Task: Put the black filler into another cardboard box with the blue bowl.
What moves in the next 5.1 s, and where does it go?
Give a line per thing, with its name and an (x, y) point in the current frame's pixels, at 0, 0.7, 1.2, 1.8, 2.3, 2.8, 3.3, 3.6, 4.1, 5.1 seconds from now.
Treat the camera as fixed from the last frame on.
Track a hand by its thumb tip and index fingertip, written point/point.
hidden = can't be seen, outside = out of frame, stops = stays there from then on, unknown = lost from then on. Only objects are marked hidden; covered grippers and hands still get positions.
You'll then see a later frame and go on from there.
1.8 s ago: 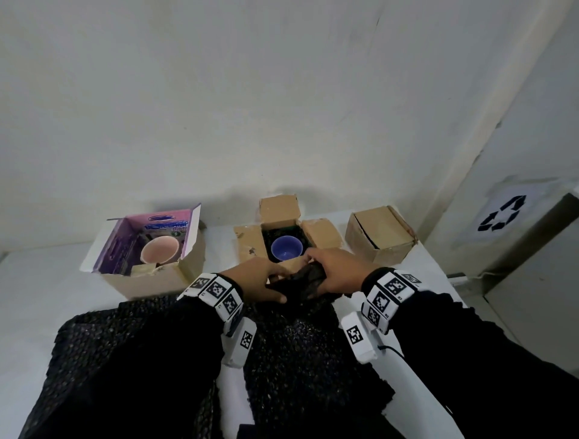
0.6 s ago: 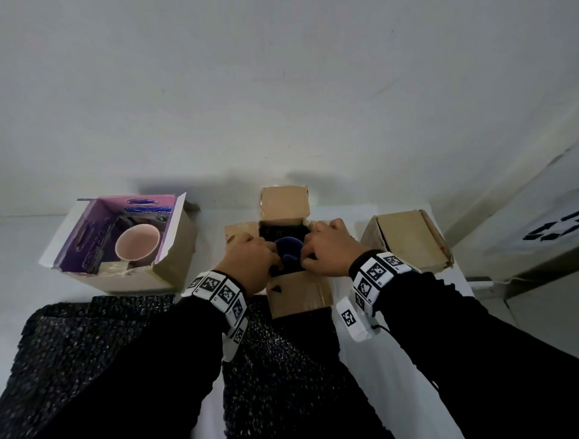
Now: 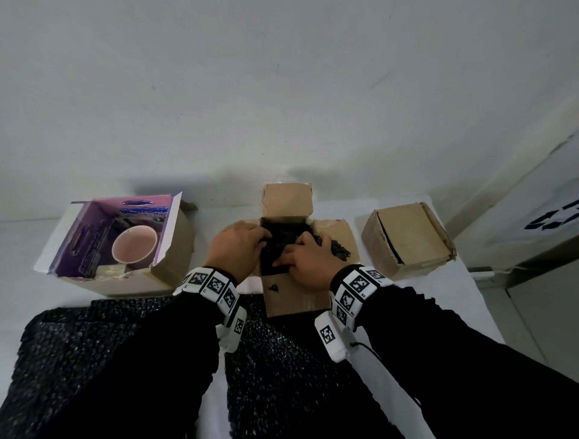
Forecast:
left hand: (265, 242)/(270, 234) (264, 238)/(259, 238) (277, 267)/(264, 236) (270, 268)/(264, 250) (266, 269)/(265, 249) (279, 270)/(257, 274) (279, 264)/(267, 263) (271, 257)/(260, 254) (275, 258)/(257, 260) (258, 262)/(262, 248)
right hand: (290, 262)/(270, 266) (299, 264)/(289, 253) (293, 236)/(282, 231) (280, 241)/(264, 237) (273, 241)/(263, 234) (296, 238)/(277, 232) (269, 238)/(295, 240) (282, 236)/(298, 234) (290, 244)/(277, 238) (287, 241)/(280, 236)

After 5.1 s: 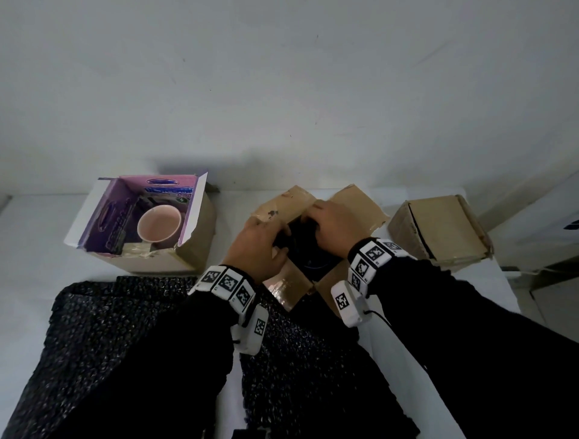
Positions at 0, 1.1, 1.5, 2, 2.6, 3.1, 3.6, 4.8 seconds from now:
open brown cardboard box: (316, 247) (318, 249) (317, 247) (318, 247) (315, 245) (321, 243) (318, 242) (313, 231)
small black bubble wrap piece: (300, 238) (291, 240) (296, 243) (297, 244) (296, 240) (299, 238) (298, 238) (291, 220)
blue bowl: hidden hidden hidden hidden (310, 249) (311, 245) (308, 246) (313, 235)
left hand: (283, 249)/(287, 234) (280, 250)/(277, 244) (284, 255)/(284, 249) (285, 260)/(281, 249) (290, 264)/(283, 255) (315, 264)/(283, 243) (307, 286)/(281, 257) (300, 265)/(286, 262)
right hand: (312, 229)/(305, 223) (307, 244)/(295, 239) (305, 248)/(285, 237) (307, 251)/(289, 242) (320, 249)/(301, 232) (316, 251)/(301, 230) (313, 247)/(300, 229) (329, 223)/(318, 215)

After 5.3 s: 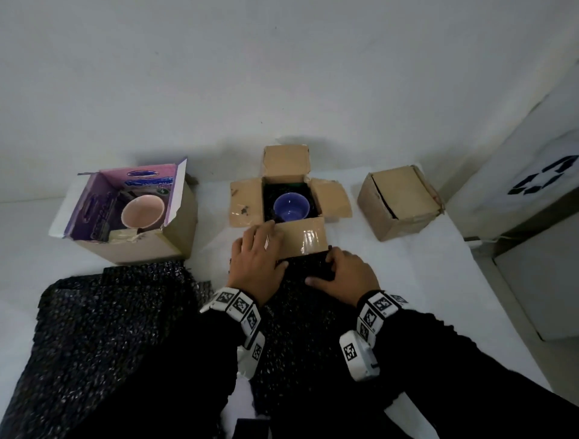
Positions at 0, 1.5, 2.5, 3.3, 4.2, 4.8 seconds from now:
black bubble wrap piece: (302, 294) (279, 301) (302, 190) (296, 187) (299, 192) (302, 192)
left hand: (285, 266)/(280, 236) (257, 269)/(265, 251) (278, 233)/(289, 222) (297, 226)/(292, 222) (284, 225)/(293, 220) (285, 223)/(288, 219)
right hand: (309, 280)/(328, 265) (305, 282)/(304, 262) (321, 194)/(309, 200) (313, 203)/(311, 195) (309, 214)/(317, 221) (317, 204)/(320, 209)

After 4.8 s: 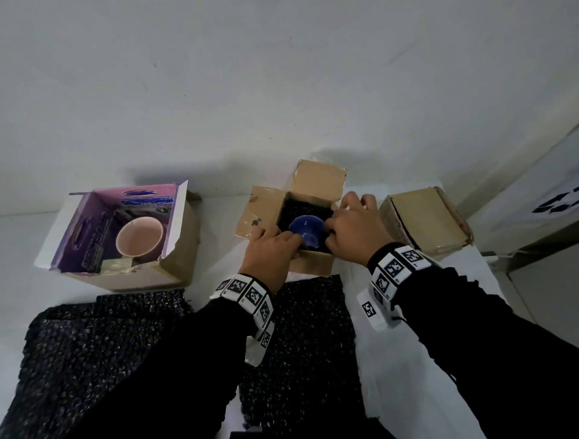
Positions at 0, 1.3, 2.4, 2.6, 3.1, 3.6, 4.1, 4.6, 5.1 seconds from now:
open brown cardboard box: (306, 228) (306, 234) (306, 232) (306, 233) (308, 229) (306, 227) (303, 227) (313, 268) (313, 268)
black bubble wrap piece: (322, 244) (304, 249) (297, 249) (297, 249) (297, 247) (299, 246) (315, 244) (332, 242) (332, 242)
black bubble wrap sheet: (302, 351) (302, 351) (302, 351) (302, 351) (302, 351) (302, 351) (302, 351) (302, 351) (302, 366)
left hand: (295, 252)/(298, 247) (287, 246)/(290, 247) (290, 253)/(283, 251) (288, 253)/(282, 251) (288, 261)/(280, 244) (289, 258)/(279, 247) (295, 255)/(281, 241) (289, 268)/(286, 252) (273, 356)/(268, 302)
right hand: (332, 233)/(334, 236) (299, 256)/(299, 247) (300, 253)/(299, 253) (301, 253)/(302, 254) (314, 237)/(291, 227) (300, 231)/(288, 220) (325, 225)/(325, 220) (325, 256)/(334, 256) (322, 342)/(322, 287)

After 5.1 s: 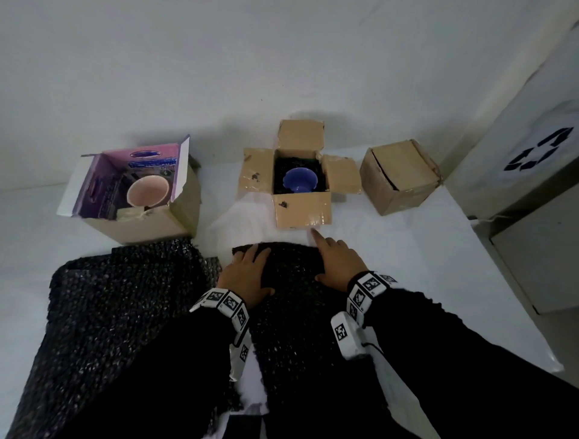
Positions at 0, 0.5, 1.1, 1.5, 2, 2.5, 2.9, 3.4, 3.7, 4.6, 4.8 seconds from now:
open brown cardboard box: (299, 182) (299, 182) (299, 182) (299, 182) (299, 182) (299, 182) (299, 182) (299, 182) (299, 182) (301, 220) (302, 219)
black bubble wrap sheet: (300, 312) (305, 287) (305, 84) (308, 143) (306, 159) (303, 171) (305, 173) (304, 178) (301, 177) (302, 182) (298, 178)
left hand: (273, 289)/(267, 245) (274, 236)/(268, 230) (264, 88)/(263, 59) (279, 191)/(277, 185) (280, 218)/(279, 206) (284, 214)/(281, 210) (293, 232)/(283, 232) (285, 237)/(283, 233) (284, 235)/(282, 227) (281, 248)/(274, 241) (295, 212)/(278, 207)
right hand: (316, 277)/(314, 230) (309, 236)/(310, 228) (346, 57)/(347, 31) (318, 179)/(315, 166) (316, 207)/(314, 197) (323, 209)/(316, 203) (311, 233)/(321, 226) (334, 217)/(324, 207) (325, 221)/(322, 223) (315, 237)/(329, 236) (319, 195)/(333, 195)

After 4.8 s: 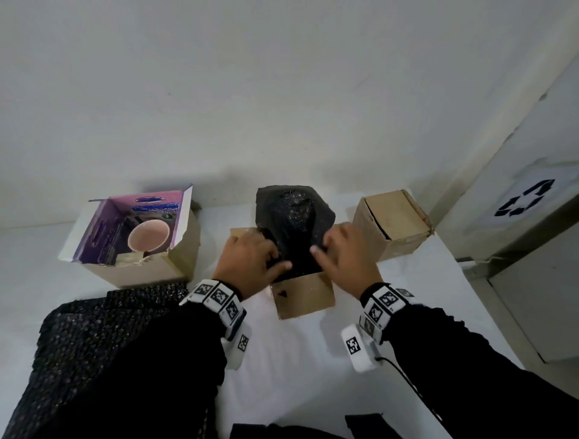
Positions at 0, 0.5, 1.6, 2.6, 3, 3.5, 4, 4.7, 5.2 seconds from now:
black bubble wrap sheet: (294, 226) (297, 233) (293, 237) (288, 252) (288, 255) (287, 254) (291, 254) stops
left hand: (290, 262)/(274, 256) (273, 226)/(274, 209) (280, 216)/(263, 190) (275, 248)/(269, 253) (277, 249)/(267, 256) (272, 249)/(264, 256) (270, 258)/(268, 258) (270, 258)/(268, 257) (271, 297)/(263, 287)
right hand: (313, 246)/(327, 246) (324, 217)/(324, 195) (318, 234)/(303, 221) (300, 242)/(310, 248) (298, 249)/(294, 243) (303, 246)/(308, 247) (304, 254)/(315, 259) (304, 268)/(315, 273) (298, 299)/(296, 278)

